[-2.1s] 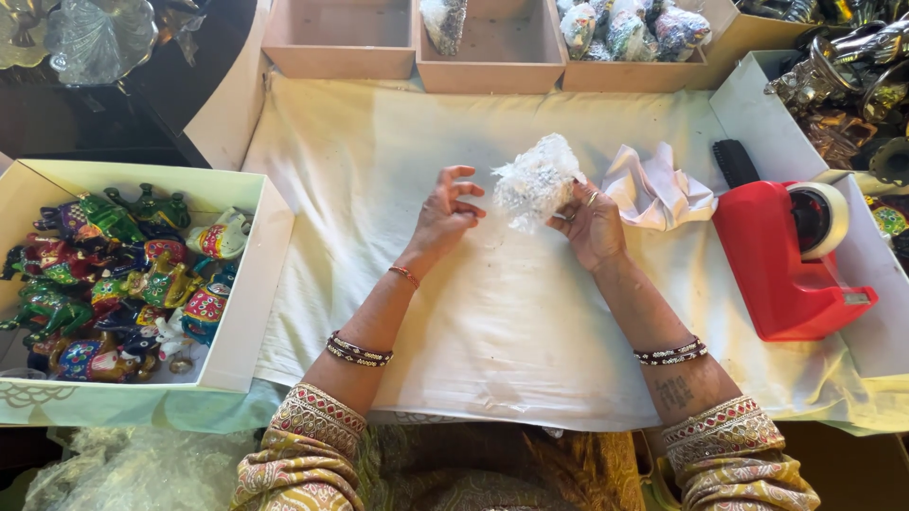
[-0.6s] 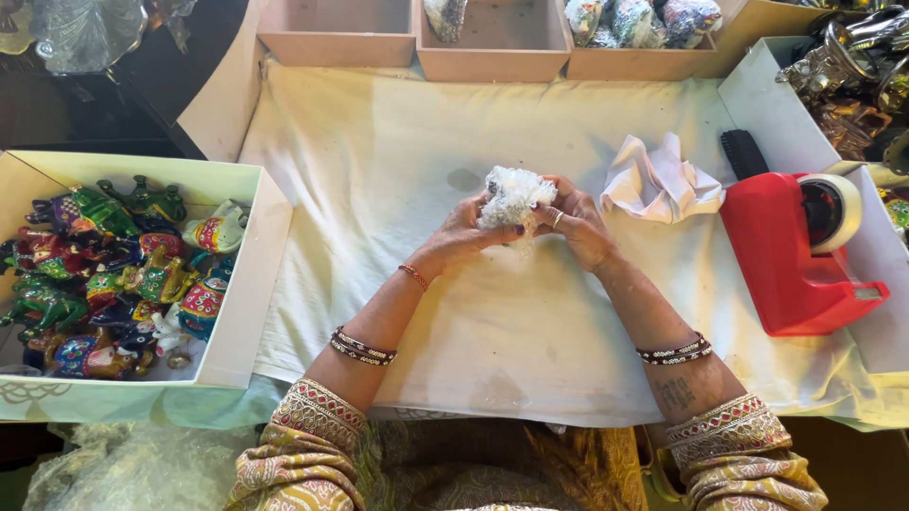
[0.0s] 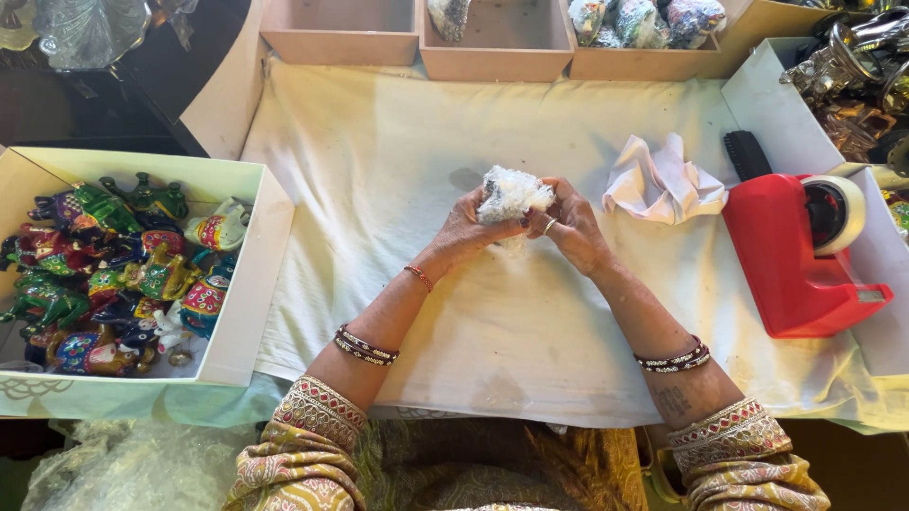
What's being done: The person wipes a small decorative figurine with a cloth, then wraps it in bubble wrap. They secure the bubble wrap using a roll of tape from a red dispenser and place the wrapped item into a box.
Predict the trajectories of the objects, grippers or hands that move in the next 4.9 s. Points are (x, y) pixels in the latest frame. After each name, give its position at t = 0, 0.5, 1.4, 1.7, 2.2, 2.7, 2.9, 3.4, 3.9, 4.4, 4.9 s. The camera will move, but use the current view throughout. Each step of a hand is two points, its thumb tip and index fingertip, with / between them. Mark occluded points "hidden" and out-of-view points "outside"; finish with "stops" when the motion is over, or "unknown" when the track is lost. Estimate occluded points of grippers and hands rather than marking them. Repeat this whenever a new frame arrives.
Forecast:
bubble-wrapped figurine: (513, 196) (490, 184) (487, 189) (499, 195) (490, 190) (503, 193) stops
left hand: (521, 225)/(520, 196) (502, 197)/(498, 174) (502, 193)/(499, 179) (512, 202)/(512, 187) (501, 192)/(503, 183) (511, 205)/(511, 186) (512, 206)/(513, 184) (509, 208)/(507, 185) (504, 198)/(509, 184) stops
right hand: (529, 210)/(531, 188) (510, 225)/(527, 166) (499, 234)/(508, 196) (518, 214)/(522, 204) (505, 223)/(514, 212) (515, 219)/(541, 179) (515, 219)/(525, 173) (518, 216)/(522, 187) (518, 216)/(510, 195) (542, 196)/(542, 182) (513, 224)/(517, 214)

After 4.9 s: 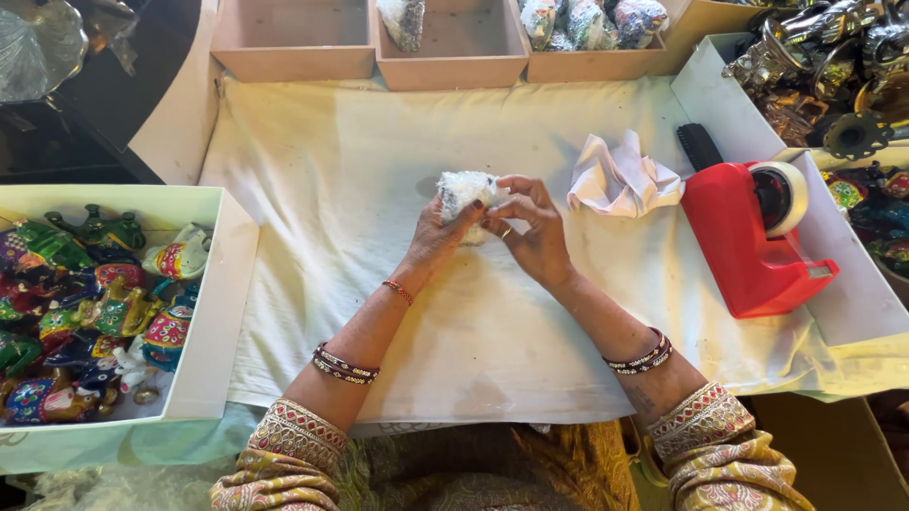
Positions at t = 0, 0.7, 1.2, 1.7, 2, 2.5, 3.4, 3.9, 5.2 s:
bubble-wrapped figurine: (470, 199) (479, 205) (476, 197) (477, 202) (478, 201) (475, 199) (474, 199) (476, 200) (494, 195)
left hand: (476, 204)/(479, 189) (487, 216)/(485, 197) (484, 210)/(473, 193) (487, 215)/(474, 197) (486, 213)/(474, 197) (484, 211)/(471, 195) (483, 211)/(469, 196) (484, 211)/(475, 194) (502, 201)/(477, 180)
right hand: (484, 226)/(488, 215) (528, 183)/(539, 171) (725, 203)/(734, 184) (820, 243)/(828, 251) (826, 240)/(822, 241) (839, 270)/(835, 278) (862, 275)/(836, 283) (852, 282)/(847, 283) (520, 244)/(518, 239)

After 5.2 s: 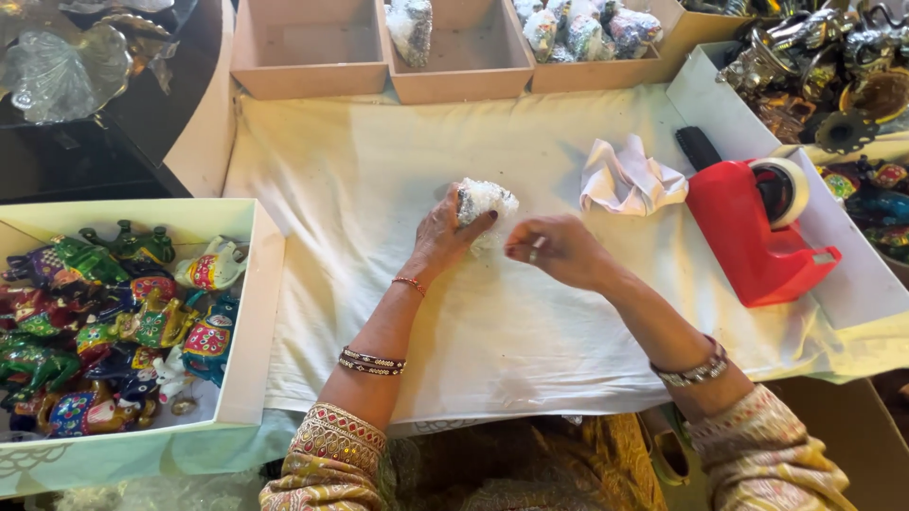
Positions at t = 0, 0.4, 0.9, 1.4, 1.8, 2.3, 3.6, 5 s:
left hand: (495, 212)/(468, 192) (492, 218)/(465, 190) (491, 216)/(466, 194) (491, 219)/(467, 188) (488, 214)/(461, 191) (487, 215)/(457, 187) (493, 225)/(491, 192) (484, 221)/(472, 190)
right hand: (514, 253)/(512, 248) (489, 235)/(499, 227) (498, 228)/(503, 214) (497, 225)/(514, 204) (518, 219)/(510, 204) (490, 226)/(498, 220) (500, 223)/(499, 180) (499, 230)/(498, 215)

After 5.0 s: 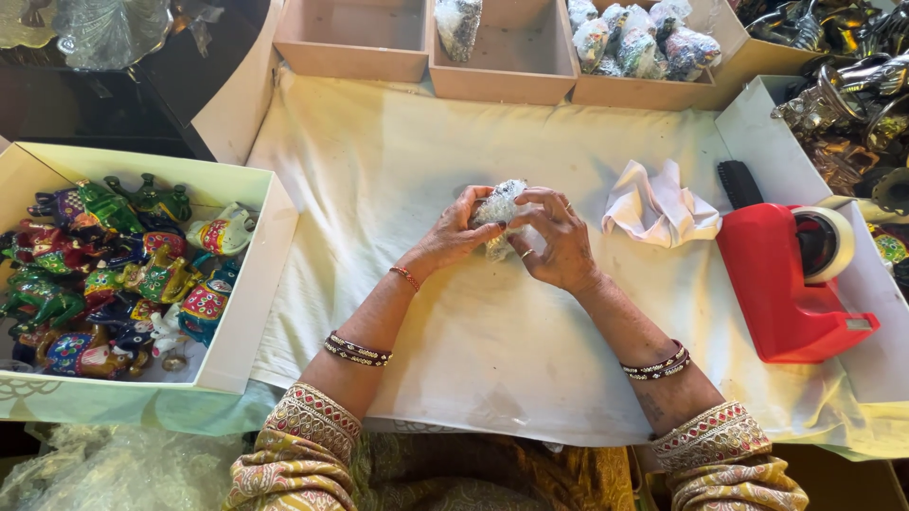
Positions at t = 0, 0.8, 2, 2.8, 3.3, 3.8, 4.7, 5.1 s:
bubble-wrapped figurine: (501, 213) (488, 196) (498, 190) (539, 227) (529, 239) (502, 216) (509, 205) (515, 208)
left hand: (502, 228)/(497, 194) (483, 199)/(475, 171) (501, 210)/(489, 184) (533, 249)/(523, 194) (531, 243)/(532, 211) (513, 226)/(505, 211) stops
right hand: (515, 240)/(516, 224) (497, 255)/(508, 201) (528, 207)/(525, 198) (561, 190)/(557, 186) (553, 196)/(544, 193) (528, 226)/(518, 209) (518, 219)/(515, 200) (539, 211)/(535, 203)

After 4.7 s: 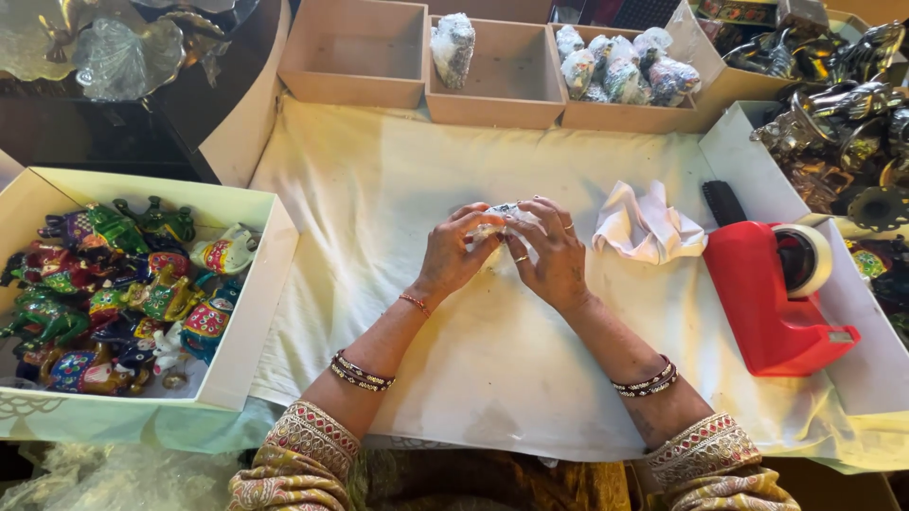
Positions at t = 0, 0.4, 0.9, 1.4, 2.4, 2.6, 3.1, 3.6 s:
right hand: (511, 237)/(508, 218) (532, 229)/(527, 221) (696, 259)/(697, 249) (882, 323)/(881, 326) (854, 317)/(851, 314) (862, 316)/(858, 317) (875, 336)/(870, 336) (859, 341)/(873, 338)

